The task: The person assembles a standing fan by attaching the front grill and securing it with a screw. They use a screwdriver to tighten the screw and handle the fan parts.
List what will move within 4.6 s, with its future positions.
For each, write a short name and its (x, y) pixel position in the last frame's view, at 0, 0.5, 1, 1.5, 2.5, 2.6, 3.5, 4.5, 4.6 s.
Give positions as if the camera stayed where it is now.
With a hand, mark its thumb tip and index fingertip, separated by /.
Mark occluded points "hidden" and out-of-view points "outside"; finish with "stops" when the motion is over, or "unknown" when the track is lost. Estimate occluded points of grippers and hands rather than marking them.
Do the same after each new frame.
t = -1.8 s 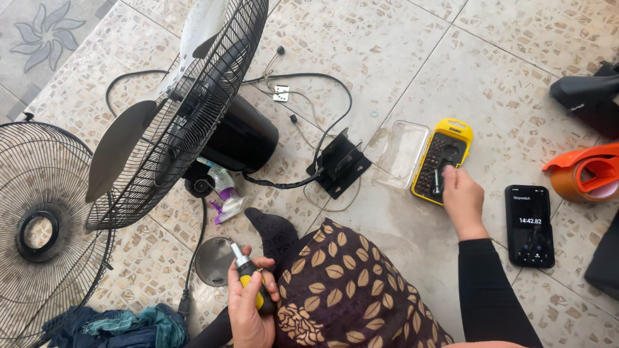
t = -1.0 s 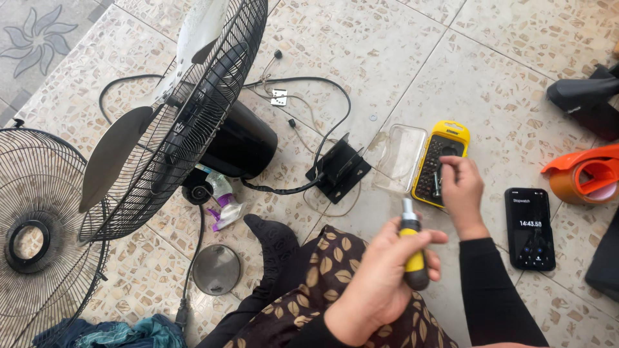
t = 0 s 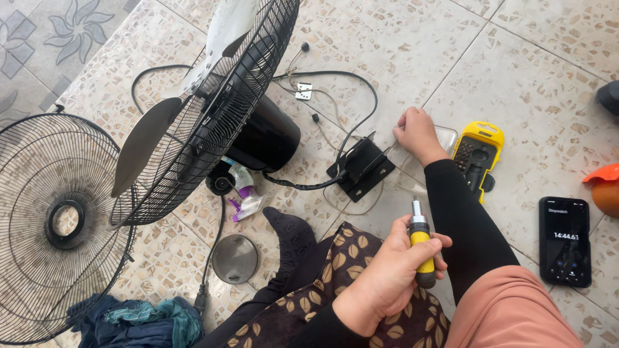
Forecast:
yellow and black screwdriver: (421, 242) (422, 244) (372, 225) (368, 232) (382, 220) (384, 224) (265, 167) (309, 172) (305, 178)
black fan with silver blades: (219, 106) (219, 106) (219, 106) (219, 106) (219, 106) (219, 106) (232, 108) (213, 128) (203, 126)
small perforated metal plate: (304, 91) (304, 91) (304, 91) (298, 90) (459, 178) (469, 194) stops
left hand: (436, 241)/(424, 218) (437, 243)/(427, 219) (392, 228)/(367, 193) (375, 228)/(358, 201) (392, 216)/(378, 193) (384, 214)/(378, 194) (234, 202)/(199, 229) (225, 186)/(179, 183) (197, 198)/(150, 179)
right hand: (396, 128)/(402, 122) (481, 178)/(485, 175) (389, 118)/(388, 112) (314, 113)/(306, 101) (462, 185)/(471, 185) (459, 181)/(467, 178) (255, 167)/(258, 164) (290, 171)/(295, 156) (293, 166)/(295, 158)

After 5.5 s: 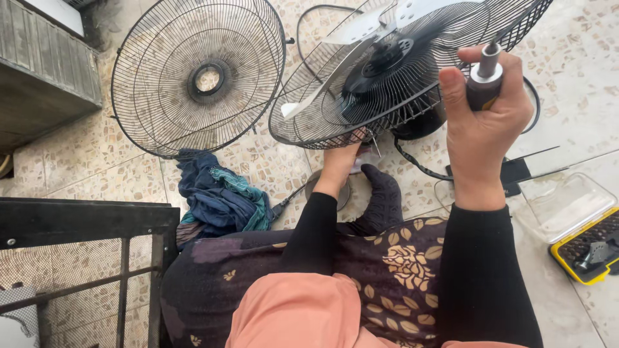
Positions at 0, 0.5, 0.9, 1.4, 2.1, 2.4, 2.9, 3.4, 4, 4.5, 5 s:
yellow and black screwdriver: (485, 82) (523, 54) (543, 56) (597, 117) (592, 115) (586, 115) (559, 104) (558, 104) (558, 135) (513, 96) (500, 103)
black fan with silver blades: (397, 68) (399, 69) (402, 66) (400, 77) (402, 73) (400, 76) (402, 70) (406, 73) (398, 54) (407, 53) (425, 55)
left hand: (361, 133)/(361, 133) (369, 137)/(362, 137) (374, 137)/(364, 132) (370, 144)/(362, 136) (368, 145)/(361, 137) (368, 148)/(369, 145) (367, 145)/(369, 141) (290, 140)/(304, 132) (369, 148)/(320, 128) (415, 169)/(388, 134) (318, 133)/(321, 145)
right hand: (445, 69)/(462, 67) (486, 38)/(499, 40) (530, 36)/(534, 30) outside/(612, 101) (616, 92)/(605, 96) (611, 90)/(597, 95) (573, 81)/(565, 80) (574, 81)/(564, 81) (580, 119)/(553, 126) (473, 88)/(508, 81) (469, 103)/(497, 96)

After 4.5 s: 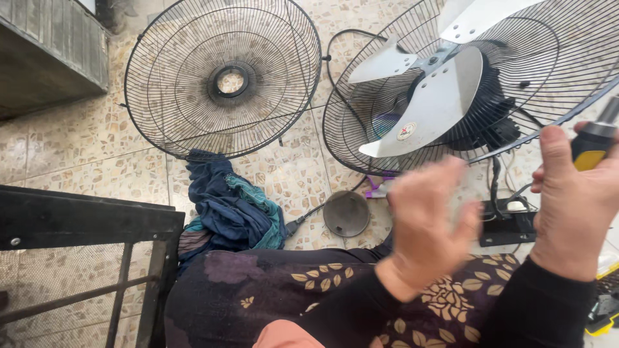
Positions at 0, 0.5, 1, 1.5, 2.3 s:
yellow and black screwdriver: (592, 145) (577, 151) (555, 158) (605, 156) (607, 160)
black fan with silver blades: (457, 82) (462, 83) (478, 83) (537, 100) (448, 134)
left hand: (470, 206)/(446, 166) (348, 150)/(344, 162) (432, 158)/(426, 149) (518, 166)/(513, 133) (386, 270)/(383, 243)
right hand: (548, 130)/(583, 128) (540, 145)/(572, 142) (532, 141)/(548, 147) (610, 140)/(590, 139) (595, 146)/(597, 139)

